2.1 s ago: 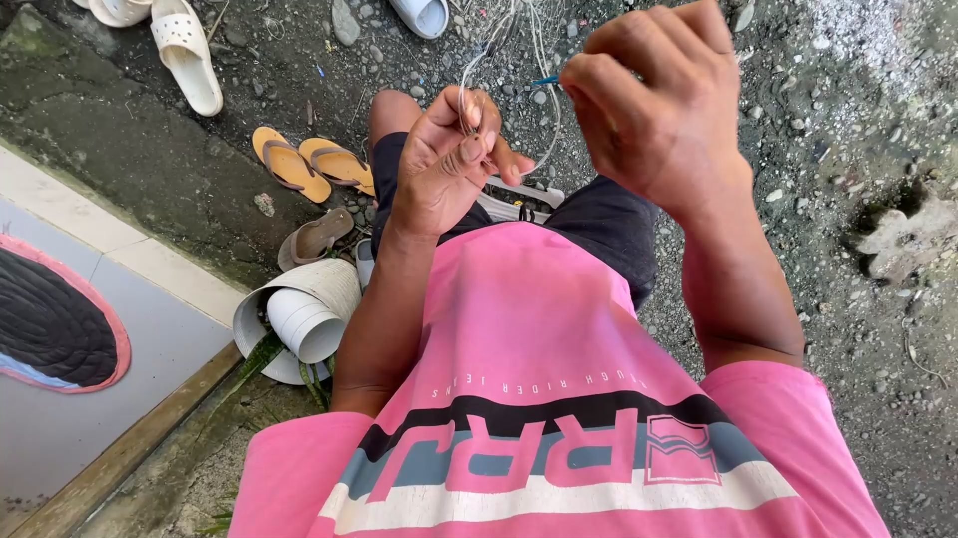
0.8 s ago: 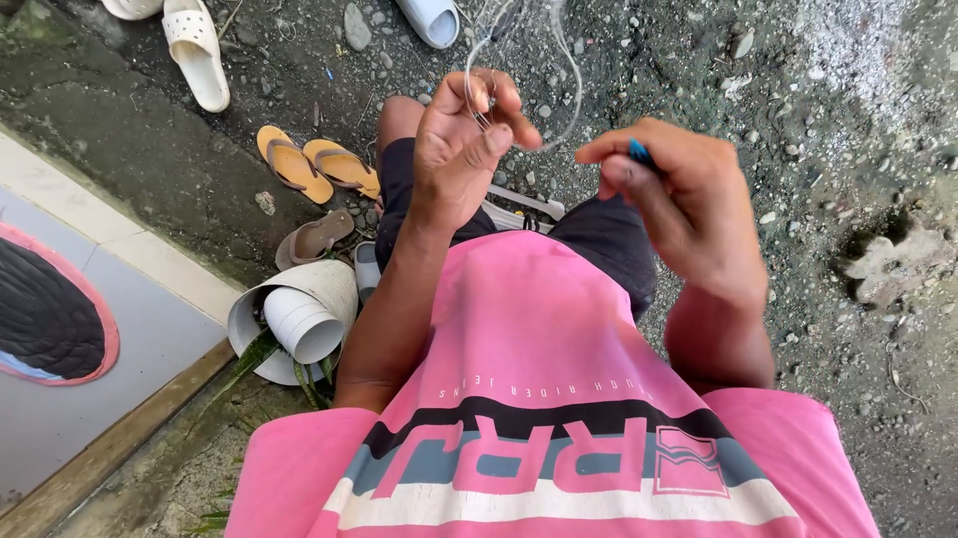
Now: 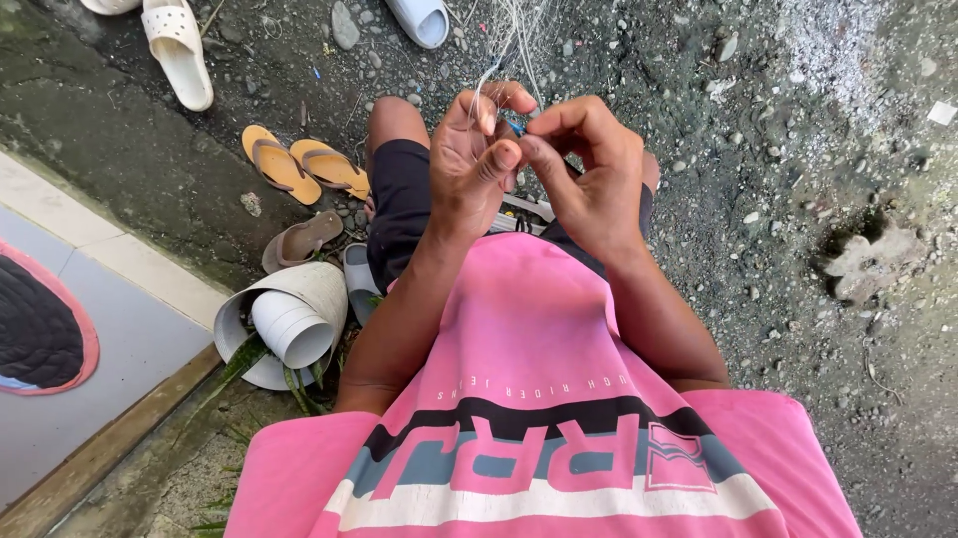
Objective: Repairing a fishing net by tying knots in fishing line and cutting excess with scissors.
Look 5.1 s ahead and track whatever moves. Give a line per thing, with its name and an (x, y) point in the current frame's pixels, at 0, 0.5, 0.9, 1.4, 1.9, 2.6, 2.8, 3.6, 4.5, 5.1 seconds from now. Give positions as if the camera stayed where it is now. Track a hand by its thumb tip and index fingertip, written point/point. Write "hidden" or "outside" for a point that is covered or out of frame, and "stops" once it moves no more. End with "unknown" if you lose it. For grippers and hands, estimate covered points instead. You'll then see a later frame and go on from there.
blue netting needle: (519, 130) (588, 127) (605, 116) (493, 225) (547, 161) (513, 246) (482, 262) (542, 219) (536, 262) (528, 218)
fishing net with white cord: (509, 60) (530, 69) (532, 68) (518, 51) (497, 52) (488, 78) (489, 81) (445, 55) (485, 69) (494, 86)
left hand: (508, 145)/(488, 135) (503, 148)/(506, 130) (511, 136)/(507, 120) (509, 122)/(498, 118) (475, 133)/(466, 122) (475, 135)/(466, 126) (473, 137)/(465, 127) (429, 99)/(419, 92) (469, 125)/(466, 118) (488, 135)/(467, 140)
right hand: (523, 139)/(538, 134) (569, 143)/(582, 105) (587, 130)/(600, 104) (487, 305)/(449, 312) (530, 163)/(541, 144) (522, 230)/(499, 223) (484, 246)/(472, 231) (518, 207)/(504, 204) (509, 259)/(499, 244) (541, 207)/(513, 187)

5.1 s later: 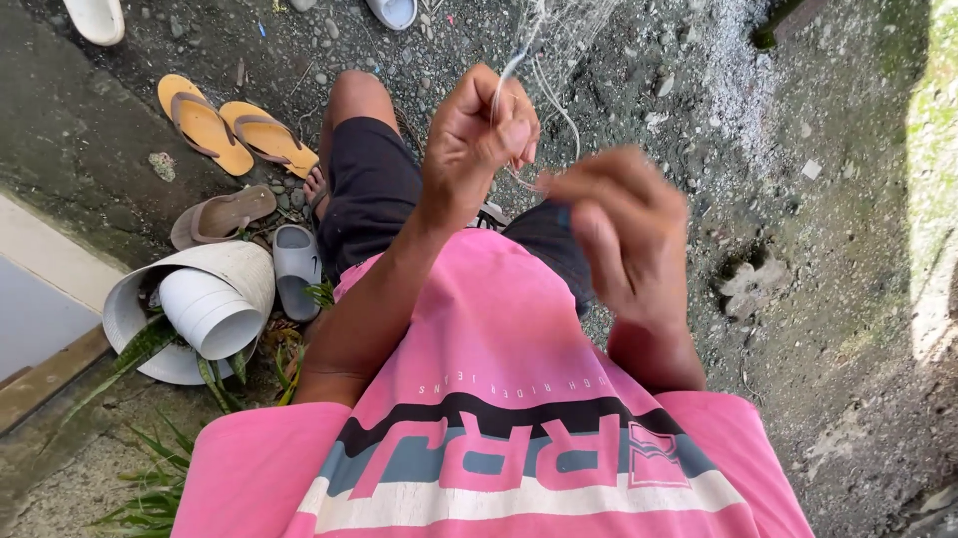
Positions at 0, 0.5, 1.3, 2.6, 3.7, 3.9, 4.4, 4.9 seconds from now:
blue netting needle: (564, 215) (565, 128) (557, 317) (559, 217) (636, 110) (626, 116) (619, 121) (604, 296)
fishing net with white cord: (539, 78) (526, 71) (543, 70) (544, 55) (592, 74) (594, 76) (606, 76) (607, 76)
left hand: (525, 127)/(498, 129) (511, 113)/(495, 125) (523, 107)/(502, 116) (528, 122)/(497, 111) (569, 156)/(543, 143) (571, 157)/(545, 143) (580, 159)/(555, 147) (563, 154)/(543, 141)
right hand: (589, 205)/(545, 183) (559, 120)/(566, 124) (529, 383)/(508, 375) (556, 226)/(543, 193) (638, 109)/(642, 83) (625, 120)/(631, 95) (627, 127)/(629, 93) (618, 312)/(571, 313)

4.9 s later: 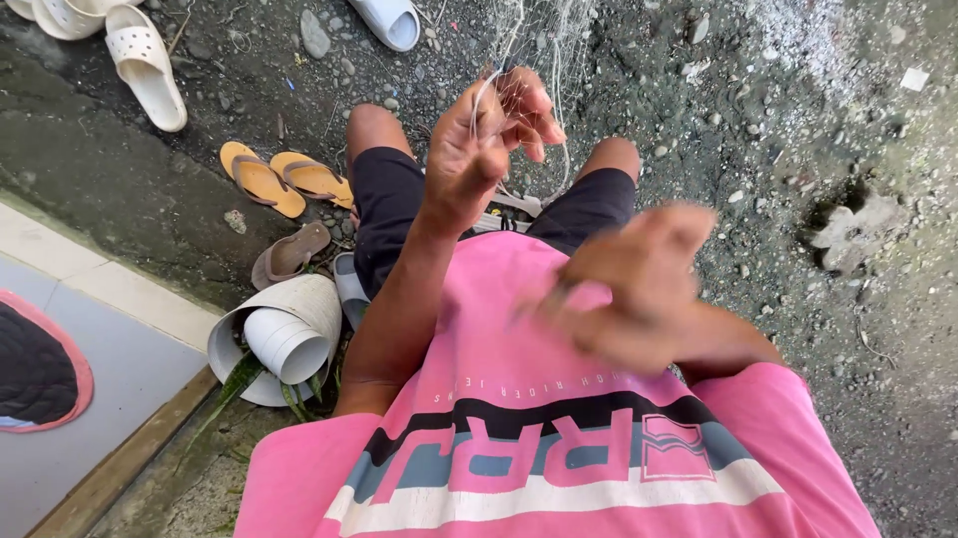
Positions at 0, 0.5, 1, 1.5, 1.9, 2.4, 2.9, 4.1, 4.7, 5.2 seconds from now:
blue netting needle: (557, 294) (558, 158) (661, 202) (533, 260) (555, 228) (610, 263) (626, 227) (575, 121) hidden hidden
fishing net with white cord: (530, 69) (529, 72) (526, 77) (508, 92) (478, 75) (529, 59) (530, 30) (537, 16) (519, 36) (513, 57)
left hand: (497, 158)/(490, 145) (458, 234)/(491, 157) (516, 133)/(508, 155) (497, 140)/(491, 165) (474, 124)/(451, 138) (501, 145)/(467, 118) (546, 160)/(468, 82) (522, 108)/(487, 97) (515, 121)/(480, 117) (508, 118)/(486, 104)
right hand: (571, 309)/(527, 316) (552, 159)/(562, 150) (619, 214)/(646, 170) (526, 234)/(507, 215) (532, 222)/(516, 196) (549, 247)/(528, 234) (615, 248)/(549, 203) (565, 125)/(561, 77) (594, 202)/(627, 148) (584, 131)/(549, 134)

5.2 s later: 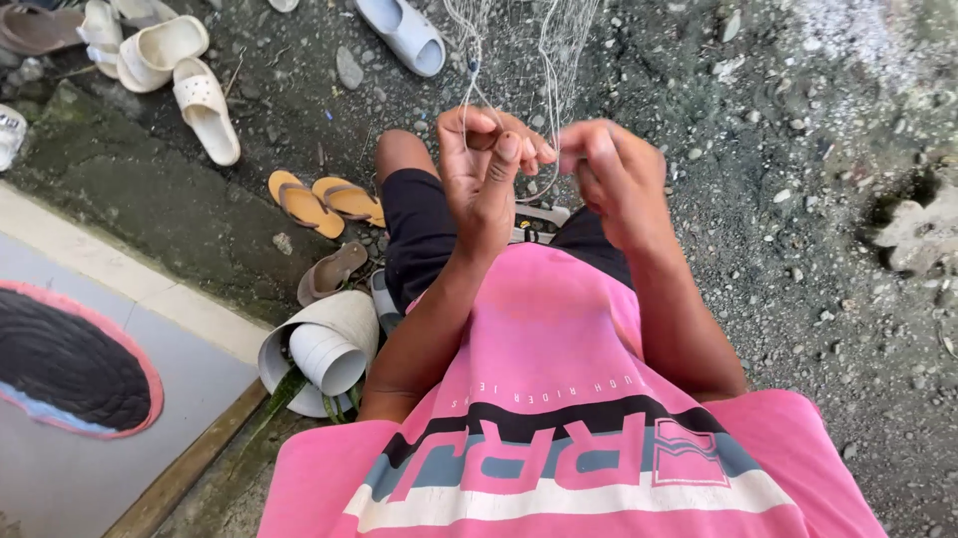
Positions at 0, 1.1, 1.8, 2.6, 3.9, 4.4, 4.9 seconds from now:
blue netting needle: hidden (680, 159) (698, 145) (590, 184) (580, 206) (572, 194) (583, 293)
fishing net with white cord: (515, 81) (585, 140) (564, 139) (557, 148) (561, 154) (556, 143) (554, 129)
left hand: (510, 138)/(490, 126) (572, 167)/(536, 158) (560, 167)/(533, 171) (548, 189)/(525, 183) (557, 193)/(538, 188) (559, 197)/(538, 185) (552, 171)/(518, 164)
right hand: (590, 144)/(558, 149) (638, 138)/(644, 148) (681, 156)/(673, 128) (599, 185)/(604, 187) (605, 171)/(608, 198) (585, 198)/(562, 176) (557, 304)/(580, 289)

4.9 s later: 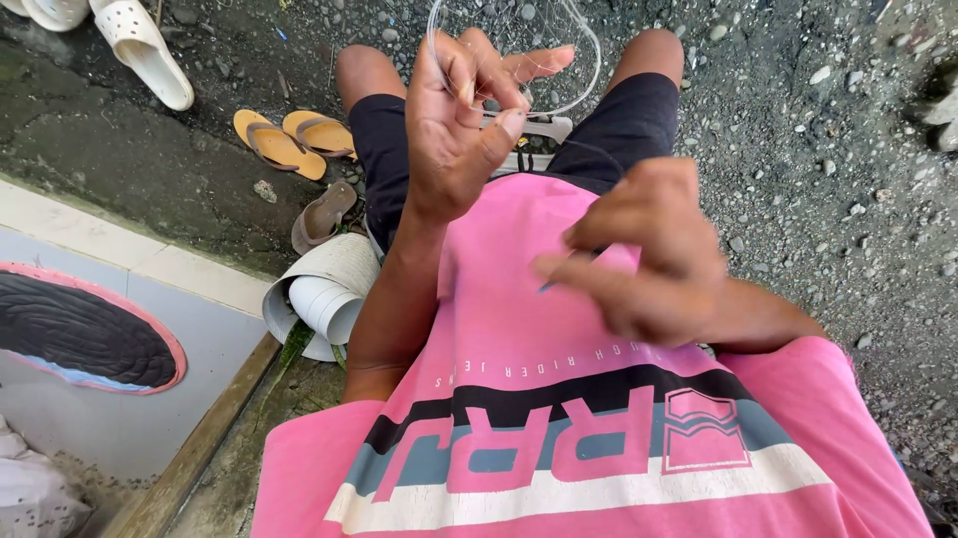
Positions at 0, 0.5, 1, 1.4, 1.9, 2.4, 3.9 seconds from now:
blue netting needle: (566, 269) (562, 183) (558, 100) (525, 222) (538, 229) (544, 264) (622, 193)
fishing net with white cord: (515, 45) (522, 30) (529, 36) (525, 34) (495, 51) (475, 70) (478, 66)
left hand: (518, 107)/(472, 101) (498, 68)/(484, 108) (518, 81)/(486, 117) (517, 84)/(486, 115) (486, 86)/(462, 117) (496, 157)/(438, 142) (471, 116)/(445, 133)
right hand: (536, 284)/(561, 266) (614, 150)/(589, 139) (562, 102)/(567, 79) (519, 276)/(503, 266) (537, 206)/(525, 178) (552, 303)/(496, 229) (593, 193)/(593, 169)

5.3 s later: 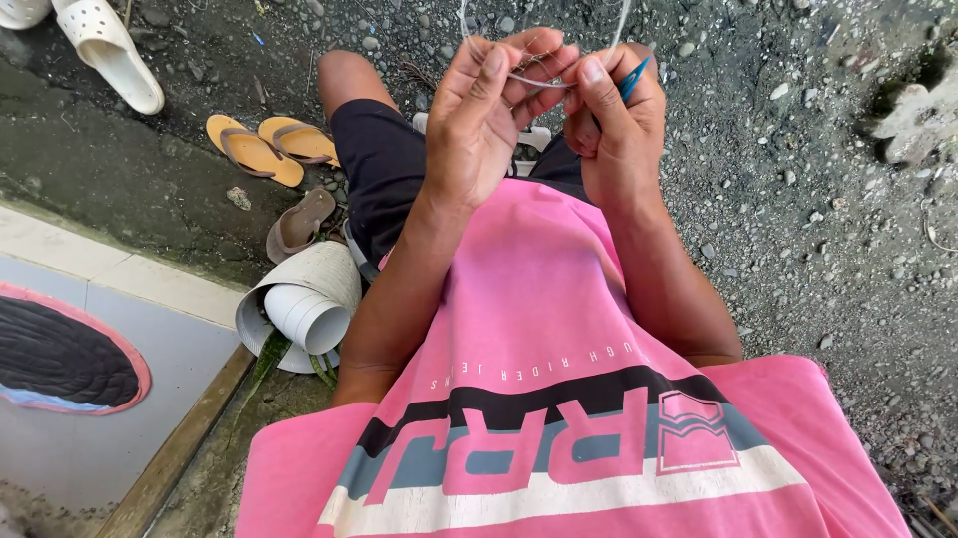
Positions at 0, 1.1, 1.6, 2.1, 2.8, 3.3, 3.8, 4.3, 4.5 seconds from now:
blue netting needle: (630, 82) (670, 113) (534, 115) (545, 328) (543, 206) (611, 209) (624, 250) (619, 247) (583, 223)
fishing net with white cord: (539, 48) (500, 58) (518, 70) (490, 78) (496, 88) (508, 103) (507, 106) (493, 106) (480, 93)
left hand: (498, 58)/(512, 65) (487, 104)/(471, 103) (508, 127)/(496, 123) (488, 138)/(477, 133) (498, 130)/(488, 131) (509, 137)/(489, 134) (504, 143)/(487, 139) (498, 136)/(468, 142) (511, 142)/(461, 135)
right hand: (588, 65)/(576, 84) (676, 108)/(634, 70) (543, 128)/(550, 101) (503, 403)/(472, 402) (558, 207)/(532, 187) (560, 170)/(563, 162) (551, 212)/(541, 197) (547, 226)/(530, 211) (597, 243)/(533, 198)

